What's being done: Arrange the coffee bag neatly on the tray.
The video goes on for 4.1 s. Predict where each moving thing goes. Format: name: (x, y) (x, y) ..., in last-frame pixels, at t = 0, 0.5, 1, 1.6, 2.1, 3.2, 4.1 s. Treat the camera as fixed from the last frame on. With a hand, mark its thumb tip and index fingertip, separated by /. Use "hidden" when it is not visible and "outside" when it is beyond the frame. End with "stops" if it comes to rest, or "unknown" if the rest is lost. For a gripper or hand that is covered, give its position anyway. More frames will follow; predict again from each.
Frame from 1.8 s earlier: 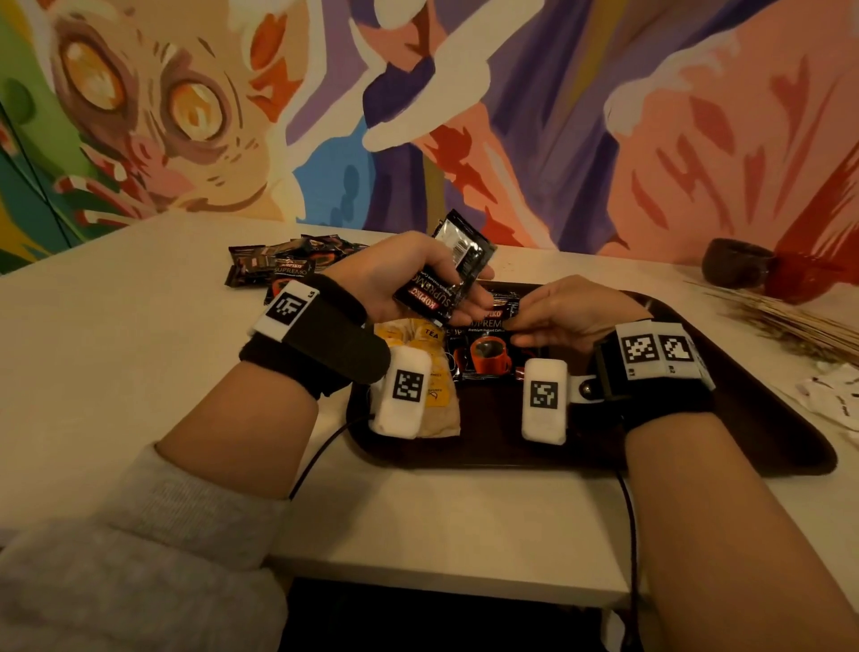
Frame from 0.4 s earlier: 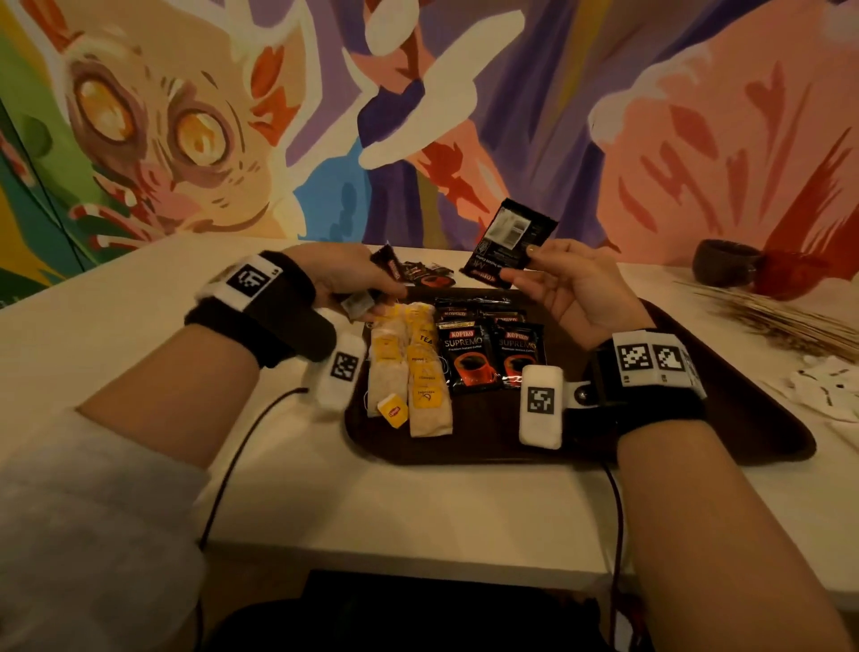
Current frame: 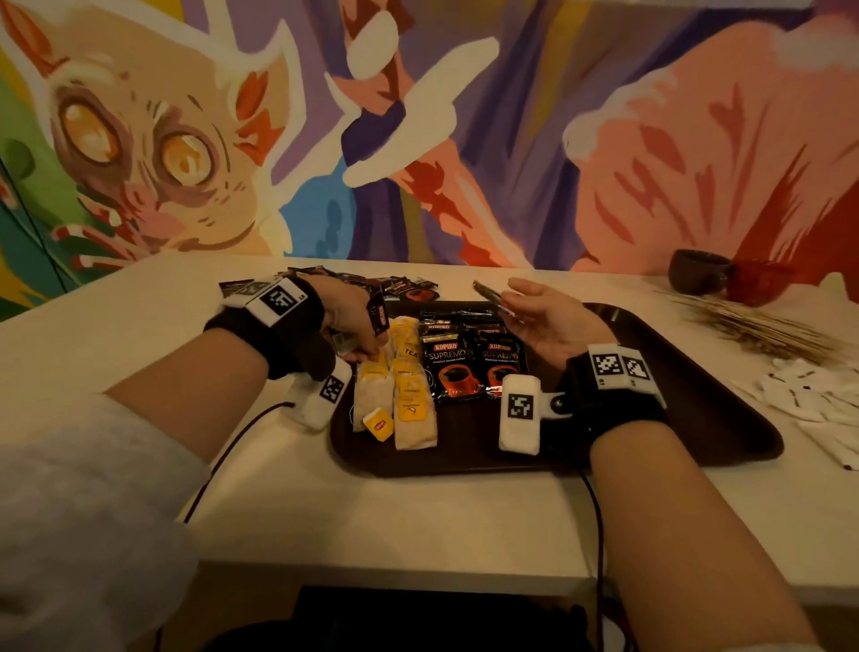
black coffee sachet: (490, 294) (506, 294) (507, 330) (503, 344) (494, 359) (494, 359) hidden
black coffee sachet: (377, 316) (365, 306) (365, 266) (460, 319) (460, 336) (461, 303) (448, 361)
left hand: (372, 353)/(380, 346) (355, 350)/(353, 339) (383, 290)/(365, 297) (489, 291)/(500, 311) (487, 305)/(497, 327) (431, 252)/(492, 281) (435, 294)/(443, 295)
right hand: (504, 295)/(507, 280) (506, 297)/(504, 285) (513, 329)/(508, 327) (507, 366)/(503, 354) (522, 254)/(522, 258) (472, 297)/(467, 298) (462, 355)/(462, 345)

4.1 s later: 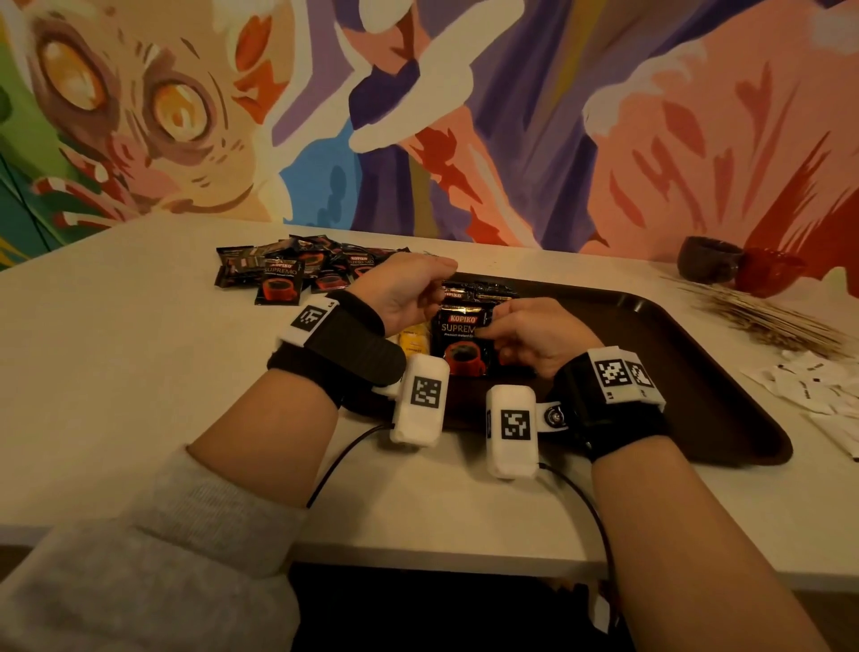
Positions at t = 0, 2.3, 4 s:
bunch of black coffee sachets: (302, 268) (275, 260) (322, 207)
left hand: (454, 269)/(462, 270) (250, 227)/(243, 239) (302, 218)/(320, 210)

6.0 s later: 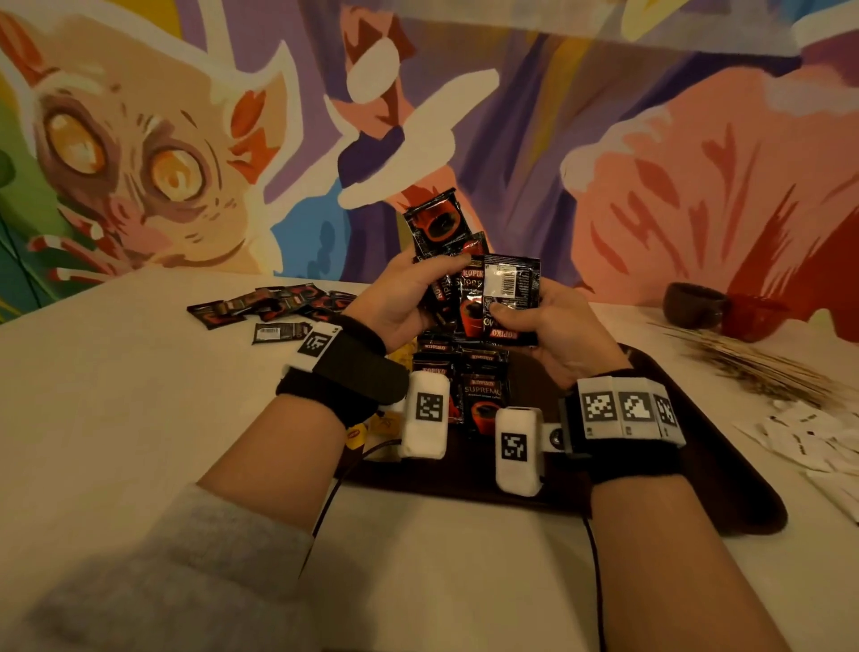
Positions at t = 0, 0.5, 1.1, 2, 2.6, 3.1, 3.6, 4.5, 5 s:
bunch of black coffee sachets: (467, 276) (470, 273) (472, 267) (494, 274) (459, 261) (445, 279) (450, 257) hidden hidden
black coffee sachet: hidden hidden hidden hidden hidden hidden hidden (450, 322) (450, 388)
left hand: (466, 264)/(471, 246) (446, 264)/(449, 241) (473, 281)/(477, 253) (449, 244)/(462, 244) (463, 227)/(497, 233) (438, 203)/(481, 236) (459, 256)/(475, 240) (366, 362)/(337, 369) (358, 365)/(340, 355)
right hand: (486, 311)/(486, 277) (500, 306)/(500, 276) (495, 297)/(496, 269) (512, 292)/(521, 262) (466, 279)/(466, 225) (430, 342)/(418, 234) (436, 322)/(444, 190) (456, 316)/(458, 301) (464, 379)/(468, 383)

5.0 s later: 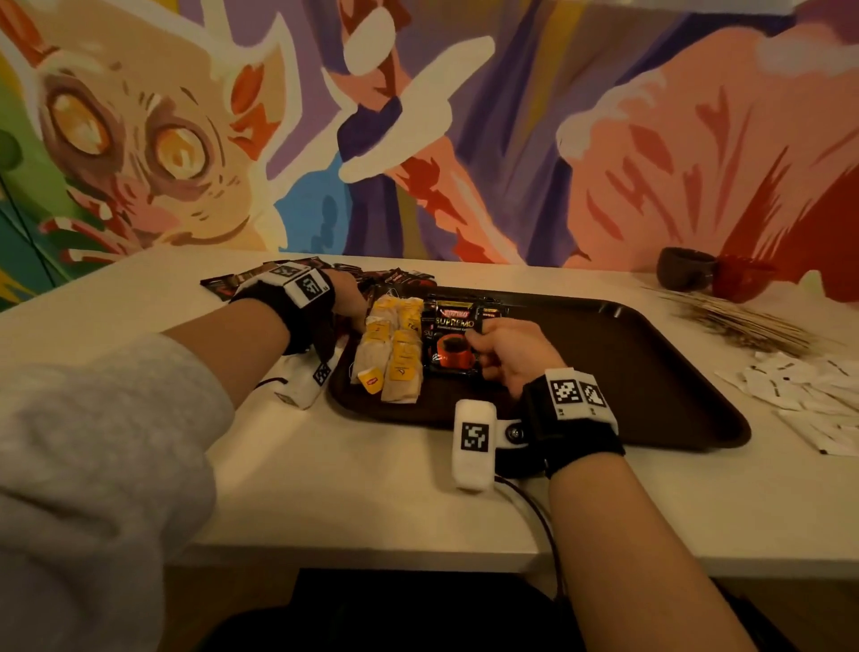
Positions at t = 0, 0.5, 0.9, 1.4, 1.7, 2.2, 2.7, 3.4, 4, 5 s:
bunch of black coffee sachets: hidden (408, 262) (454, 285) (462, 313) (457, 313) (443, 311) (443, 323) (452, 316) (448, 298) (441, 301)
black coffee sachet: (452, 337) (435, 344) (432, 363) stops
black coffee sachet: hidden hidden (457, 277) (488, 312) (492, 312) (511, 333) (495, 338) (489, 352) stops
black coffee sachet: hidden hidden hidden hidden hidden hidden hidden hidden (479, 307) (496, 306)
left hand: (366, 327)/(348, 319) (434, 218)/(438, 251) (465, 250)/(485, 264) (488, 280)/(501, 294) (477, 280)/(489, 294) (452, 283)/(460, 292) (449, 290)/(462, 301) (459, 289)/(479, 301) (472, 298)/(474, 287) (471, 295)/(474, 297)
right hand: (464, 336)/(469, 337) (461, 352)/(466, 339) (485, 290)/(474, 296) (485, 293)/(482, 294) (495, 300)/(490, 293) (524, 327)/(529, 327) (512, 345)/(511, 337) (500, 291)/(495, 298) (472, 321)/(483, 311) (503, 314)/(506, 300)

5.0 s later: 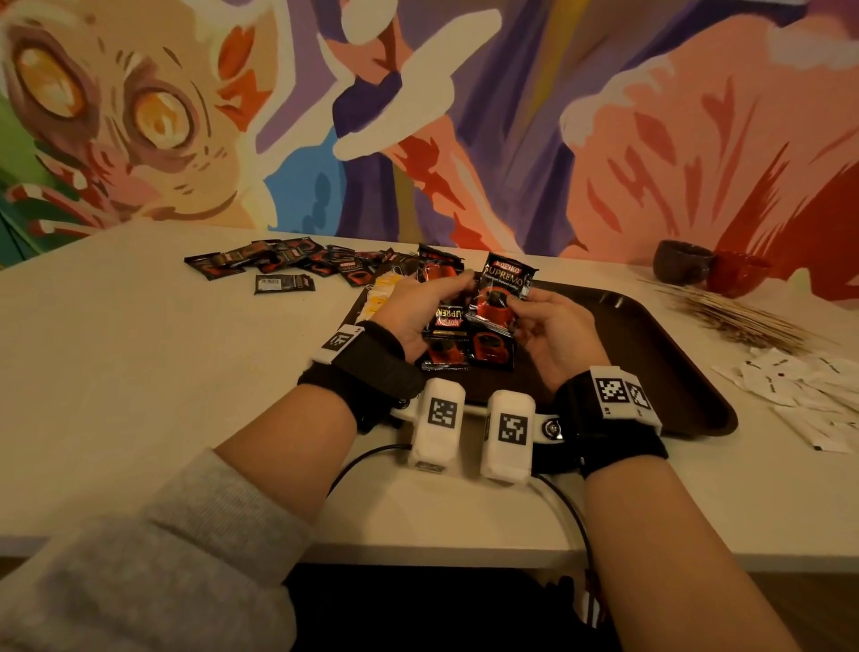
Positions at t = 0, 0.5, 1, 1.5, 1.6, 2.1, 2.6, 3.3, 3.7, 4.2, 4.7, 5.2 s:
bunch of black coffee sachets: (443, 286) (456, 315) (457, 330) (458, 275) (457, 273) (458, 284) (451, 279) (415, 276) (405, 284) (420, 272) (447, 282) hidden
black coffee sachet: (499, 293) (500, 336) (496, 329) hidden hidden hidden (497, 347) hidden hidden hidden hidden hidden
black coffee sachet: hidden hidden hidden (469, 302) (468, 301) (508, 315) (505, 296) (501, 333) (500, 333) (490, 345) stops
black coffee sachet: hidden hidden hidden hidden hidden hidden hidden hidden hidden hidden (455, 286) (463, 251)
left hand: (474, 281)/(478, 284) (466, 301)/(481, 298) (473, 319)/(481, 317) (481, 286)/(489, 276) (480, 283)/(486, 273) (483, 291)/(492, 283) (474, 298)/(484, 276) (421, 275)/(435, 266) (415, 284)/(420, 280) (433, 272)/(441, 266) (466, 293)/(477, 276) (435, 267)/(439, 248)
right hand: (507, 302)/(510, 288) (506, 342)/(510, 338) (516, 322)/(517, 308) (472, 316)/(480, 293) (469, 325)/(476, 304) (508, 298)/(519, 259) (497, 298)/(496, 290) (508, 342)/(515, 334) (508, 341)/(513, 334) (517, 312)/(529, 306) (480, 271)/(484, 246) (468, 283)/(477, 255)

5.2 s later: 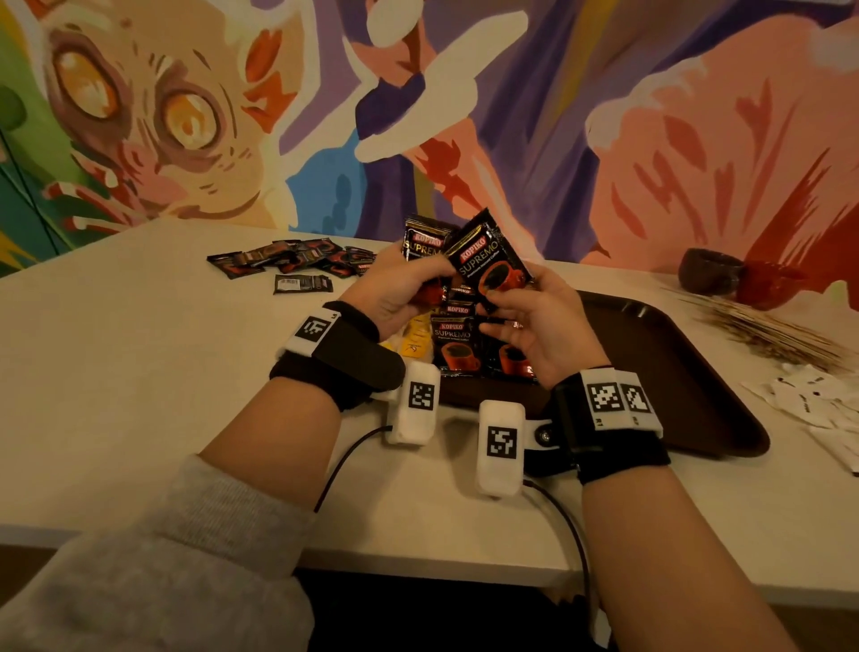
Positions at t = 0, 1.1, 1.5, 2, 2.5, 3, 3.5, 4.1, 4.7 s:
black coffee sachet: (487, 261) (461, 333) (456, 328) (458, 345) (458, 345) (458, 345) (458, 345) hidden hidden
black coffee sachet: (427, 259) (415, 304) (415, 290) (426, 307) (432, 307) (468, 292) (504, 314) (473, 339) (465, 331)
left hand: (454, 272)/(459, 253) (421, 268)/(422, 288) (419, 265)/(427, 276) (430, 291)/(438, 296) (437, 291)/(448, 295) (463, 268)/(477, 277) (437, 287)/(439, 307) (440, 285)/(447, 303) (437, 265)/(455, 292)
right hand: (487, 289)/(498, 261) (483, 324)/(484, 316) (481, 316)/(478, 311) (512, 314)/(509, 292) (520, 297)/(517, 286) (495, 305)/(495, 294) (514, 310)/(504, 303) (488, 327)/(490, 315) (484, 338)/(490, 330)

